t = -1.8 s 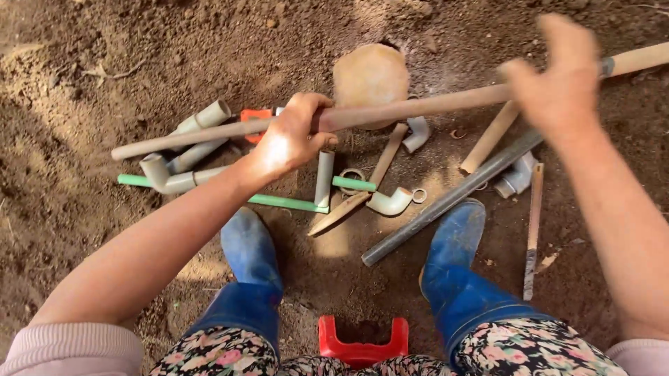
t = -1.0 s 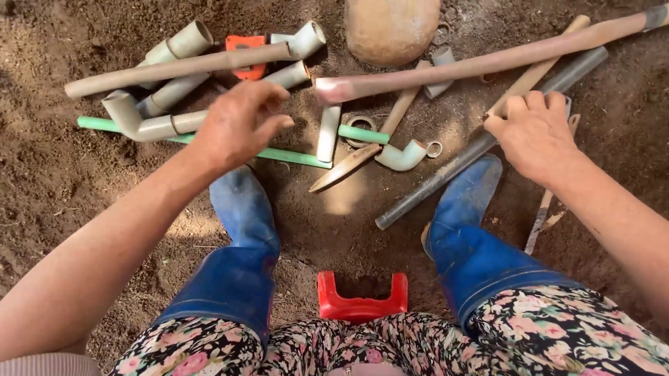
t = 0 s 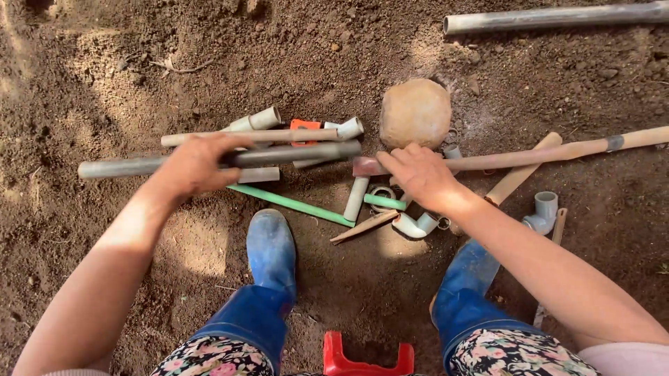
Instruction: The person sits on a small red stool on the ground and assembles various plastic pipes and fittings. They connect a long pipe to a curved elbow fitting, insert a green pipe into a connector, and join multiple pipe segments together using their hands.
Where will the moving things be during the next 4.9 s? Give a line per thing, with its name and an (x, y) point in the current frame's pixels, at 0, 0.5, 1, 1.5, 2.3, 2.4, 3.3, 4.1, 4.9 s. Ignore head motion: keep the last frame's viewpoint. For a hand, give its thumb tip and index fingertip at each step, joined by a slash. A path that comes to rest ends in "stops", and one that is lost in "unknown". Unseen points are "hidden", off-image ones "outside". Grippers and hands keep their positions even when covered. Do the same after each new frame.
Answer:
long tan pipe with pink end: (517, 159) (517, 117) (521, 113) (522, 120) (523, 130) (522, 131) (524, 140) (524, 146) (515, 152)
gray straight pipe: (222, 160) (220, 136) (244, 129) (255, 132) (258, 130) (254, 131) (273, 159) (256, 159) (259, 156)
left hand: (239, 175)/(256, 149) (234, 152)/(235, 124) (248, 150)/(248, 120) (256, 150)/(256, 120) (263, 145)/(276, 115) (263, 145)/(283, 116) (332, 163)/(353, 122) (334, 170)/(357, 134) (336, 167)/(359, 140)
right hand: (394, 175)/(385, 158) (415, 112)/(398, 106) (410, 111)/(401, 85) (414, 122)/(406, 101) (412, 130)/(404, 112) (408, 132)/(399, 117) (412, 154)/(400, 125) (406, 164)/(398, 136) (396, 169)/(391, 145)

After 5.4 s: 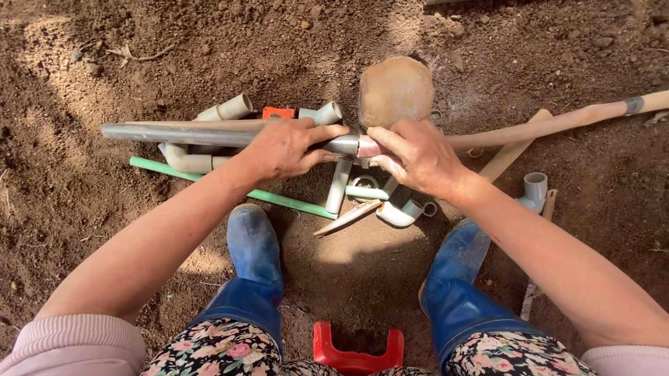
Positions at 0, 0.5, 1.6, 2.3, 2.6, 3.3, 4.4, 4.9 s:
long tan pipe with pink end: (517, 133) (509, 133) (511, 136) (510, 137) (507, 138) (499, 139) (494, 146) (493, 148)
gray straight pipe: (232, 137) (235, 135) (237, 136) (242, 129) (244, 128) (243, 130) (246, 136) (247, 135)
left hand: (333, 152)/(345, 129) (336, 149)/(342, 126) (364, 144)/(369, 131) (362, 149)/(372, 132) (361, 151)/(373, 136) stops
right hand: (376, 158)/(372, 132) (380, 155)/(372, 126) (379, 161)/(373, 133) (387, 159)/(375, 135) (387, 159)/(376, 134) (378, 162)/(378, 147) (375, 157)/(385, 153) (381, 162)/(392, 159)

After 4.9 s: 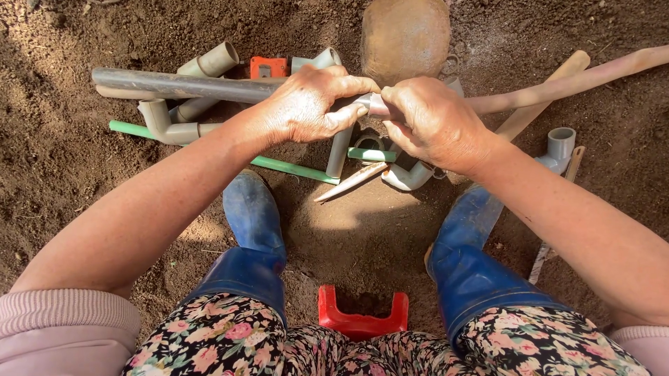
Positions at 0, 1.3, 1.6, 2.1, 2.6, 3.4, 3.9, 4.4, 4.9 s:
long tan pipe with pink end: (523, 97) (526, 97) (527, 98) (525, 98) (524, 100) (525, 97) (525, 94) (521, 101) (533, 81)
gray straight pipe: (230, 90) (228, 93) (226, 97) (227, 96) (229, 94) (228, 101) (229, 105) (223, 118) (144, 101)
left hand: (363, 110)/(378, 92) (368, 119)/(382, 96) (369, 119)/(380, 97) (370, 132)/(374, 103) (369, 130)/(364, 104) (373, 124)/(365, 103) (371, 123)/(365, 102) (360, 115)/(360, 97) (291, 109)/(287, 99)
right hand: (387, 119)/(399, 115) (382, 126)/(383, 107) (383, 125)/(377, 101) (379, 127)/(373, 104) (381, 129)/(376, 107) (378, 132)/(386, 118) (380, 131)/(377, 103) (385, 127)/(399, 116) (445, 74)/(448, 95)

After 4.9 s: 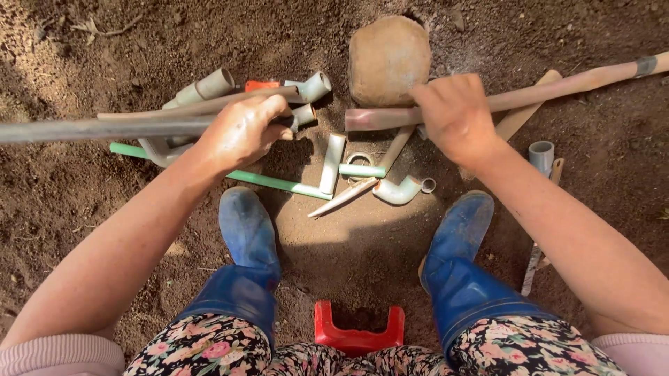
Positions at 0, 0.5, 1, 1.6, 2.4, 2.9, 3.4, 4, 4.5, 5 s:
long tan pipe with pink end: (512, 99) outside outside outside outside outside outside outside outside outside
gray straight pipe: (146, 127) (131, 170) (165, 187) (121, 259) (278, 246) stops
dark gray pipe with flared socket: hidden outside outside (623, 105) outside outside outside outside (358, 177) (294, 163)
left hand: (283, 130)/(278, 121) (255, 145)/(252, 136) (238, 159)/(237, 149) (214, 188)/(210, 164) unknown
right hand: (425, 95)/(429, 115) outside outside (626, 81)/(626, 47) unknown

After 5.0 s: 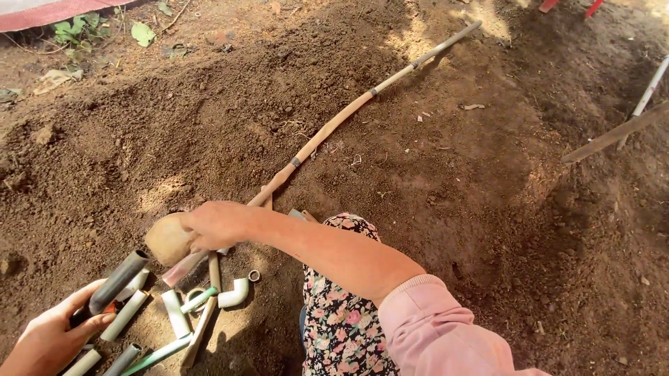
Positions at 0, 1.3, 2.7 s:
long tan pipe with pink end: (329, 127) (331, 130) (294, 173)
dark gray pipe with flared socket: (102, 296) (119, 314) outside
left hand: (108, 319)/(104, 284) (153, 321)/(160, 285) (58, 351)/(98, 313)
right hand: (193, 251)/(187, 240) (192, 298)/(188, 287) (220, 263)/(216, 248)

